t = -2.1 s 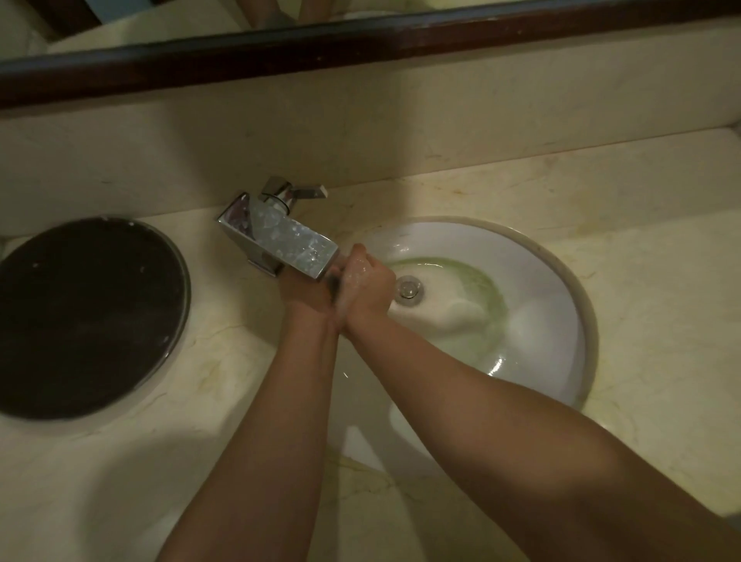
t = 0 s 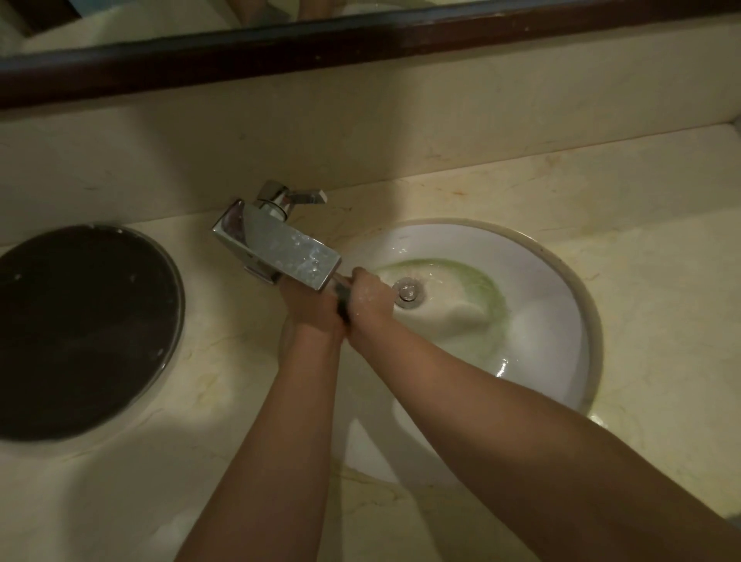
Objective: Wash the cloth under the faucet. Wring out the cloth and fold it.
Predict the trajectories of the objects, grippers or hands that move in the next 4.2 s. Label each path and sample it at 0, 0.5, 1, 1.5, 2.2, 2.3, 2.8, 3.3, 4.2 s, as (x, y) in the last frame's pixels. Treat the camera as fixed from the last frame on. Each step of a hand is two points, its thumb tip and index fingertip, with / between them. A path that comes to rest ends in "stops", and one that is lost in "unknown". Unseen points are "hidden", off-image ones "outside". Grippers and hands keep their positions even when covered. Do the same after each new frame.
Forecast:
dark green cloth: (343, 299) (364, 298) (356, 296) (424, 319) (495, 324) (468, 317) (438, 318) (566, 316) (462, 243)
left hand: (329, 274)/(320, 274) (343, 261)/(342, 256) (313, 248)/(329, 245) (404, 267)/(414, 279) (463, 222)/(467, 274) (442, 231)/(446, 273) (401, 261)/(420, 286) (506, 345)/(589, 226) (432, 268)/(425, 249)
right hand: (353, 278)/(343, 286) (336, 192)/(336, 182) (304, 190)/(291, 209) (414, 271)/(379, 320) (475, 356)/(503, 357) (462, 348)/(495, 354) (447, 337)/(456, 339) (519, 356)/(539, 368) (485, 262)/(494, 266)

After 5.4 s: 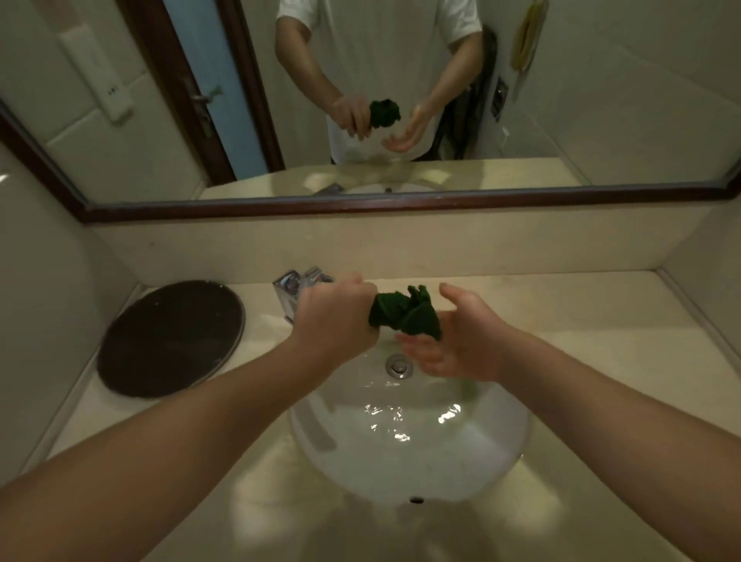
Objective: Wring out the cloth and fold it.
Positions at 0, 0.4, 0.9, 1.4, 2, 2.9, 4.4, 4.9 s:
dark green cloth: (399, 312) (423, 375) (403, 372) (388, 360) (309, 345) (135, 386) (44, 351) (73, 350)
left hand: (363, 309)/(357, 310) (404, 350)/(411, 329) (389, 375)/(390, 377) (396, 389)/(390, 363) (279, 289)/(291, 301) (60, 242)/(77, 275) outside outside
right hand: (432, 289)/(396, 326) (396, 379)/(378, 385) (415, 377)/(415, 376) (400, 368)/(400, 361) (350, 299)/(354, 318) (199, 373)/(188, 361) (184, 262)/(182, 268) (153, 225)/(157, 223)

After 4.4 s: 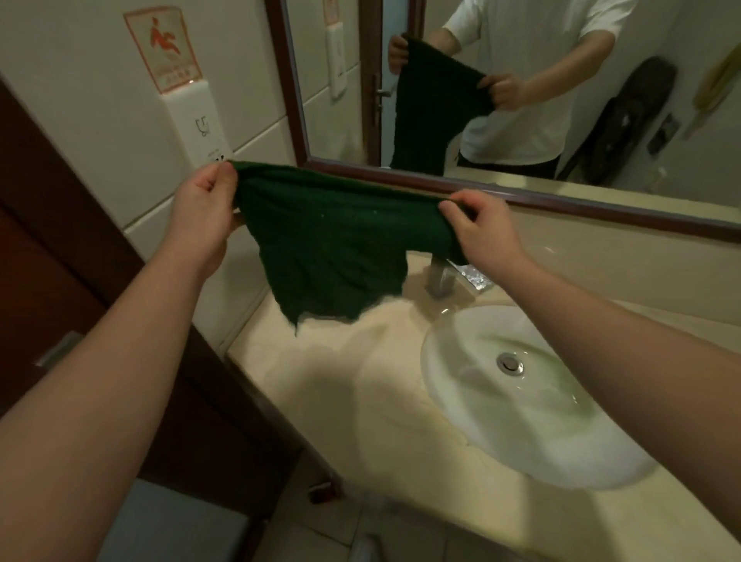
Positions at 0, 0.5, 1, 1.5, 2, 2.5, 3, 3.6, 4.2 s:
dark green cloth: (338, 238) (352, 243) (352, 281) (356, 406) (354, 403) (355, 401) (355, 399) (377, 387) (340, 385)
left hand: (228, 165)/(254, 172) (230, 158)/(252, 160) (237, 239)/(257, 240) (260, 386)/(276, 388) (286, 366)/(285, 360) (308, 354)/(307, 354) (379, 365)/(369, 368) (436, 429)/(435, 429) (299, 423)/(303, 412)
right hand: (441, 201)/(435, 205) (443, 166)/(436, 167) (440, 259)/(435, 259) (436, 394)/(419, 389) (411, 362)/(410, 362) (413, 367)/(417, 363) (414, 361)/(417, 357) (437, 348)/(441, 350) (336, 336)/(337, 332)

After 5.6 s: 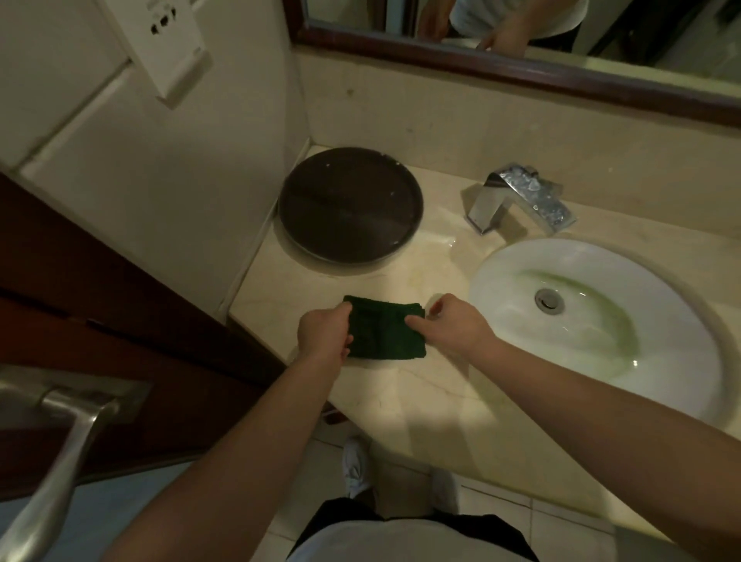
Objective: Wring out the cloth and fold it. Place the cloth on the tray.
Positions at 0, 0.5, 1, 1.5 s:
dark green cloth: (384, 328) (379, 303) (377, 214) (378, 221)
left hand: (348, 305)/(347, 316) (357, 304)/(351, 330) (340, 218)/(347, 223) (370, 233)/(332, 227)
right hand: (408, 314)/(434, 317) (382, 295)/(389, 282) (396, 186)/(398, 172) (406, 196)/(402, 184)

